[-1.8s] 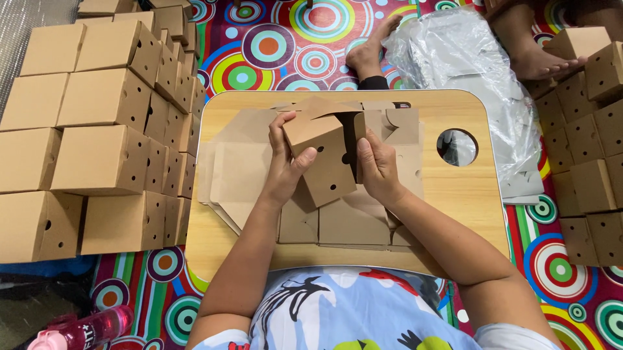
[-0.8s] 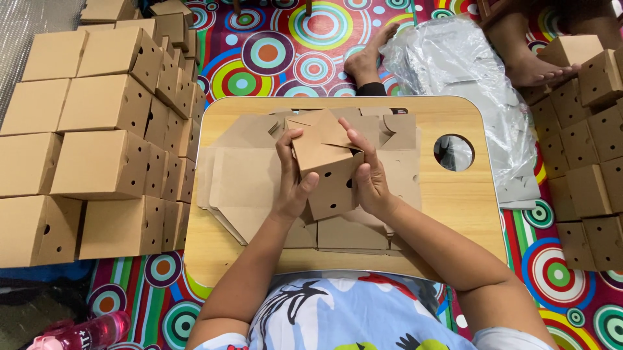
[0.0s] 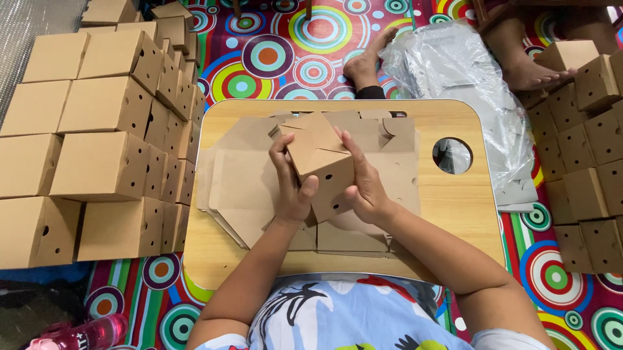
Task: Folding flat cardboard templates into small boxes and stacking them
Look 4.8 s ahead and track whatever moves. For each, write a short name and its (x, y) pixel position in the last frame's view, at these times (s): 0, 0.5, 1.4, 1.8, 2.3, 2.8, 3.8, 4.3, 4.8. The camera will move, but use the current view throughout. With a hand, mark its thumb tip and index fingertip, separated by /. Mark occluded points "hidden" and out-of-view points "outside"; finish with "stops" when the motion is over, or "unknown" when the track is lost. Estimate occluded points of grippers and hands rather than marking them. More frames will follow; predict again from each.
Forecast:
brown cardboard box with holes: (319, 163) (310, 158) (107, 231) (97, 229) (89, 230) stops
left hand: (317, 180)/(292, 138) (312, 192)/(260, 163) (104, 257)/(87, 270) (140, 227)/(77, 274) (141, 230)/(84, 266) (176, 167)/(181, 142) (182, 178)/(174, 151) (211, 222)/(210, 196) (198, 214)/(197, 197)
right hand: (350, 195)/(345, 132) (321, 192)/(307, 198) (326, 187)/(320, 170) (326, 188)/(320, 176) stops

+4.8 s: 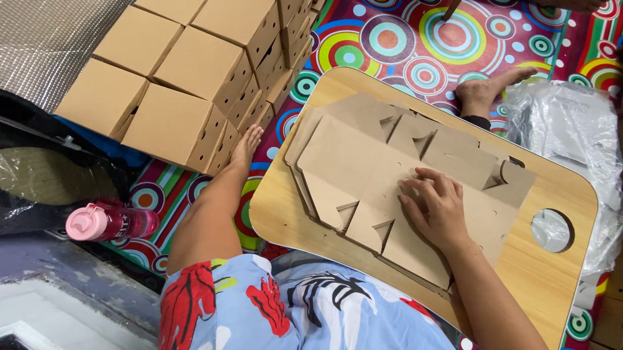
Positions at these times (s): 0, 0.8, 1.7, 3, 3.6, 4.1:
brown cardboard box template: (394, 187) (394, 187) (394, 187) (420, 204) stops
left hand: (254, 157)/(259, 141) (278, 120)/(281, 107) (457, 134)/(459, 110) (462, 177)/(454, 171) (462, 173)/(461, 170) (461, 176)/(469, 164)
right hand: (405, 198)/(406, 183) (407, 202)/(407, 185) (531, 189)/(546, 176) (531, 198)/(562, 176) (521, 186)/(512, 190) (485, 174)/(479, 177)

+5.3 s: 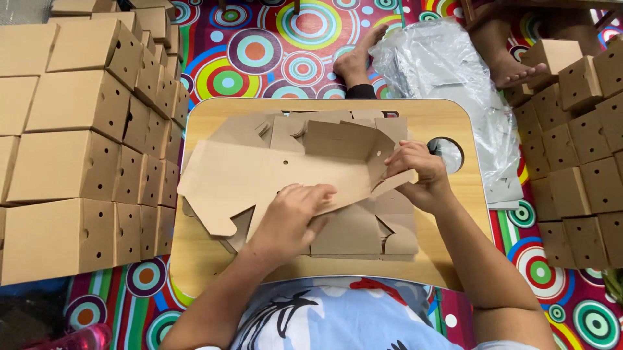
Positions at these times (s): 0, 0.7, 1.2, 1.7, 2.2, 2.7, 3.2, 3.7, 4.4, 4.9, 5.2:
brown cardboard box template: (316, 173) (326, 162) (333, 161) (329, 135) (326, 148) (328, 142) (323, 141) (331, 134) (308, 161) (334, 157) (328, 166)
left hand: (330, 217)/(338, 190) (331, 168)/(326, 176) (340, 171)/(337, 180) (303, 148)/(266, 121) (308, 141)/(304, 133) (305, 135)/(288, 105) (320, 146)/(304, 138) (342, 195)/(344, 134) (297, 215)/(271, 167) (298, 194)/(219, 121) (339, 203)/(320, 137)
right hand: (380, 186)/(387, 181) (393, 172)/(395, 177) (355, 182)/(357, 155) (371, 117)/(377, 131) (354, 129)/(360, 141) (370, 116)/(374, 133) (359, 123)/(369, 138) (346, 147)/(354, 153) (411, 221)/(462, 116) (341, 196)/(344, 122) (337, 170)/(325, 145)

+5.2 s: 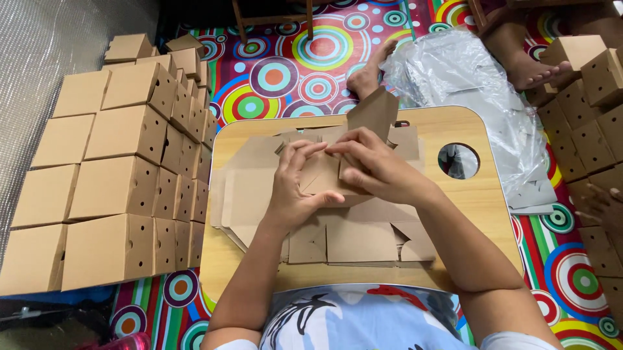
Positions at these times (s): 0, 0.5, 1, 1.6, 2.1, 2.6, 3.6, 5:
brown cardboard box template: (333, 170) (334, 180) (336, 180) (341, 178) (343, 173) (338, 174) (321, 158) (328, 179)
left hand: (346, 205)/(325, 145) (342, 219)/(319, 168) (342, 220)/(318, 172) (339, 210)/(317, 162) (342, 197)/(324, 155) (332, 189)/(314, 151) (299, 196)/(251, 159) (343, 224)/(308, 168)
right hand: (341, 174)/(331, 152) (347, 157)/(340, 141) (345, 162)/(338, 149) (401, 126)/(420, 96) (345, 156)/(336, 133) (340, 177)/(320, 155) (343, 192)/(344, 120) (366, 162)/(334, 164)

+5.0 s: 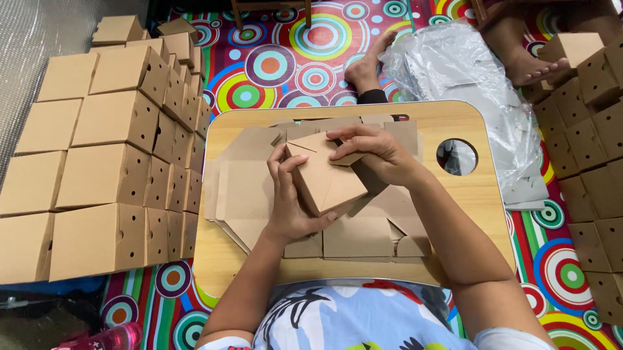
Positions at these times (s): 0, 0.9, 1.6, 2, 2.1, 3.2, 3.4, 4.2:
brown cardboard box template: (326, 172) (310, 171) (311, 168) (304, 171) (299, 171) (5, 76) (13, 57) (78, 59)
left hand: (341, 218)/(305, 160) (312, 185)/(277, 145) (314, 177)/(284, 143) (300, 179)/(270, 147) (302, 182)/(266, 150) (54, 88)/(64, 100) (36, 80)/(48, 104) (36, 50)/(29, 56)
right hand: (364, 155)/(333, 157) (355, 163)/(319, 130) (354, 160)/(326, 122) (342, 184)/(314, 132) (329, 195)/(317, 135) (324, 162)/(319, 151) (327, 162)/(320, 152) (374, 136)/(371, 130)

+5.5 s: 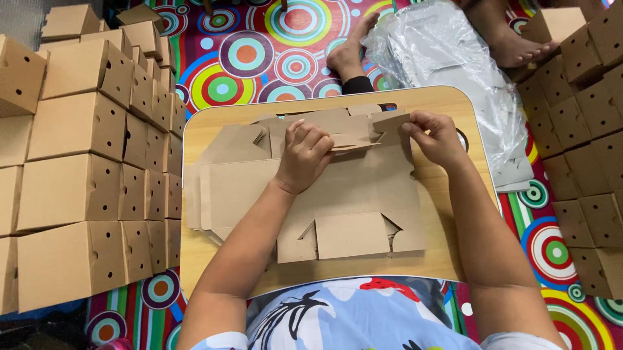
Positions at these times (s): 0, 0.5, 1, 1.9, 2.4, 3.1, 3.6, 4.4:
brown cardboard box template: (321, 190) (314, 196) (314, 198) (311, 180) (307, 154) (312, 159) (314, 130) (321, 141)
left hand: (335, 153)/(327, 150) (340, 159)/(332, 141) (337, 149)/(333, 132) (352, 268)/(349, 202) (305, 161)/(304, 166) (316, 164)/(313, 166) (268, 143)/(233, 112) (282, 129)/(270, 126)
right hand: (404, 125)/(404, 128) (353, 141)/(353, 140) (338, 145)/(332, 123) (385, 170)/(392, 170) (417, 142)/(407, 152) (354, 164)/(348, 144) (370, 103)/(377, 122) (361, 112)/(366, 129)

